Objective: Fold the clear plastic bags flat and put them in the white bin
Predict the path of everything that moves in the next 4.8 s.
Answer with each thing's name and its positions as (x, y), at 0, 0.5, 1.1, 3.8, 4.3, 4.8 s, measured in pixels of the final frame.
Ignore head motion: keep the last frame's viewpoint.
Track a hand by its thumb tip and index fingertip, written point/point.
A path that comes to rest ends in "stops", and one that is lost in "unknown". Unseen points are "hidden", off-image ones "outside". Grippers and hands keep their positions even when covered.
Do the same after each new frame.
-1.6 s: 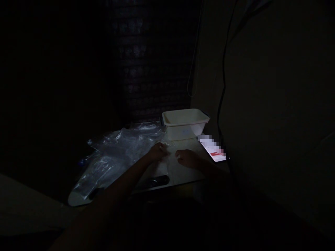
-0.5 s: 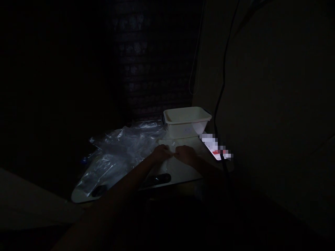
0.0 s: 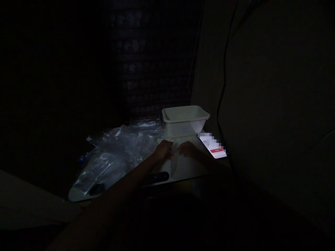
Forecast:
clear plastic bag: (173, 155) (175, 156) (176, 156) (185, 153) stops
left hand: (171, 143)/(171, 144) (172, 156)/(171, 153) (179, 166)/(176, 154) (197, 168)/(193, 161) (199, 171)/(199, 161) (200, 173)/(202, 160)
right hand: (180, 150)/(177, 153) (180, 150)/(180, 145) (183, 148)/(179, 143) unknown

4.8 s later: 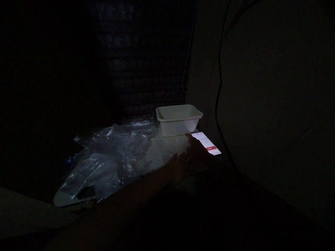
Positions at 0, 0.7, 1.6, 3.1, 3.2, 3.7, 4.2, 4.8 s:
left hand: (193, 171)/(195, 159) (174, 152)/(175, 144) (176, 155)/(172, 144) unknown
right hand: (185, 144)/(185, 139) (188, 146)/(185, 140) (186, 150)/(186, 151) (187, 143)/(189, 136) (185, 144)/(187, 137) (188, 144)/(189, 138) (198, 145)/(192, 140) (196, 149)/(189, 146)

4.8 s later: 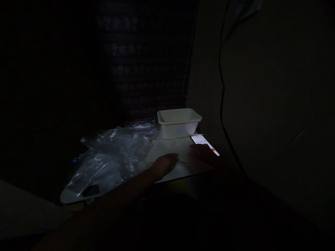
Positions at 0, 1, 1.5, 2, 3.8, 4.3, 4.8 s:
clear plastic bag: (181, 153) (174, 146) (172, 143) (172, 144) (172, 149) stops
left hand: (177, 162)/(180, 161) (162, 149)/(164, 152) (162, 150)/(163, 152) unknown
right hand: (196, 151)/(189, 148) (187, 155)/(183, 152) (184, 155)/(181, 154) (184, 155)/(184, 157) (184, 150)/(182, 152) (184, 149)/(182, 146) (187, 152)/(186, 151)

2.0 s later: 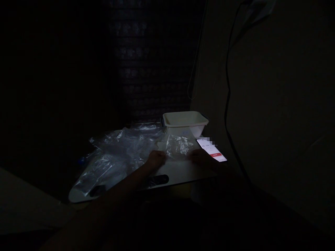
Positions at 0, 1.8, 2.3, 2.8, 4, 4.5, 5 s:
clear plastic bag: (178, 146) (177, 151) (177, 151) (178, 152) (178, 154) stops
right hand: (189, 158)/(190, 160) (190, 153)/(188, 155) (189, 152)/(187, 149) (193, 155)/(192, 154) (181, 153)/(180, 147) (180, 156)/(180, 149) (183, 156)/(182, 151)

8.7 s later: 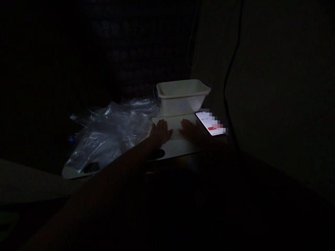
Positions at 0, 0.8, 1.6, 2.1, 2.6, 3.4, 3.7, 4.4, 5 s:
clear plastic bag: (174, 128) (173, 129) (175, 128) (176, 129) (176, 128) (179, 126) (179, 126) (170, 122) (170, 129)
right hand: (181, 131)/(179, 126) (174, 130)/(173, 124) (180, 128)/(181, 121) (183, 126)/(184, 119) (183, 126)/(183, 120) (188, 122)/(186, 120) (191, 123)/(187, 120) (190, 112)/(177, 122) (185, 124)/(182, 124)

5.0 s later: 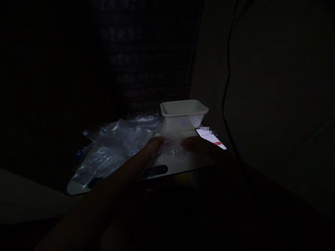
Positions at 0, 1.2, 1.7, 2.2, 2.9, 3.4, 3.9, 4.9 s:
left hand: (165, 141)/(168, 139) (161, 146)/(164, 145) (165, 146)/(167, 141) (168, 152)/(166, 143) stops
right hand: (187, 140)/(184, 140) (188, 142)/(186, 141) (191, 139)/(188, 141) (188, 138)/(183, 138) (167, 151)/(166, 144) (171, 150)/(170, 143) (176, 150)/(175, 142) (187, 147)/(186, 141)

